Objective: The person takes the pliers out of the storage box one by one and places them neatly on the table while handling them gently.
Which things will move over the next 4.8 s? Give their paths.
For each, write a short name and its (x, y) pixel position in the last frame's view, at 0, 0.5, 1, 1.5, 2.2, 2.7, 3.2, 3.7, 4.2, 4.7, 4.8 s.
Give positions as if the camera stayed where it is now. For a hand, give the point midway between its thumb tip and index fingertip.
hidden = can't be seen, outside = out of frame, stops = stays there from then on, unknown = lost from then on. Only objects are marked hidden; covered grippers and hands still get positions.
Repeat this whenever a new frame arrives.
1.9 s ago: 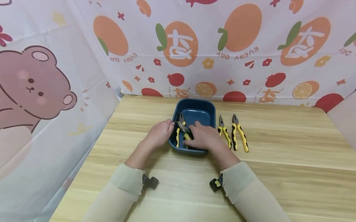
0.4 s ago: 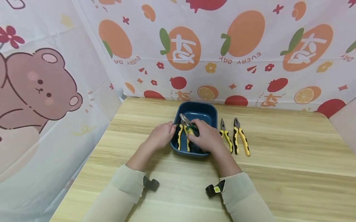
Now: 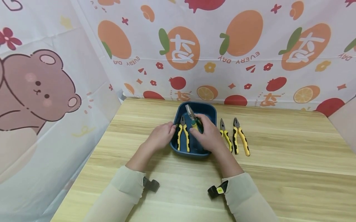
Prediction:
green and pale yellow handled pliers: (196, 123) (208, 120) (235, 120) (248, 127) (256, 131) (257, 134) stops
right hand: (183, 122) (195, 116) (220, 114) (235, 122) (243, 128) (244, 130) stops

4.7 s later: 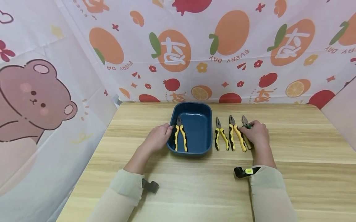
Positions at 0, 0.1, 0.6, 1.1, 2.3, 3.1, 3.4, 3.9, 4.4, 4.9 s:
right hand: (237, 127) (236, 127) (239, 123) (239, 123) (237, 125) (238, 121) (229, 117) (210, 113) (191, 122) (182, 129)

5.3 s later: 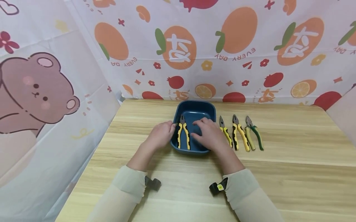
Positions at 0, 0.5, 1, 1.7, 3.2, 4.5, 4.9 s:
yellow and black handled pliers: (183, 130) (183, 130) (182, 130) (189, 129) (190, 131) (192, 121) (195, 118)
right hand: (182, 130) (173, 131) (167, 140) (176, 139) (177, 127) (179, 115) (182, 112)

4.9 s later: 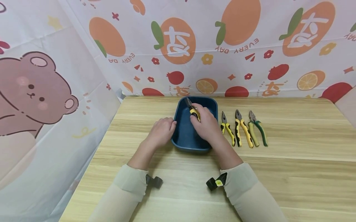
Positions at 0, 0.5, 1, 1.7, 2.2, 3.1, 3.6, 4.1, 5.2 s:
yellow and black handled pliers: (196, 115) (198, 112) (206, 112) (224, 113) (241, 113) (261, 118) (269, 121) (273, 123) (272, 125)
right hand: (182, 109) (184, 106) (192, 105) (210, 105) (227, 104) (248, 111) (256, 115) (261, 118) (259, 118)

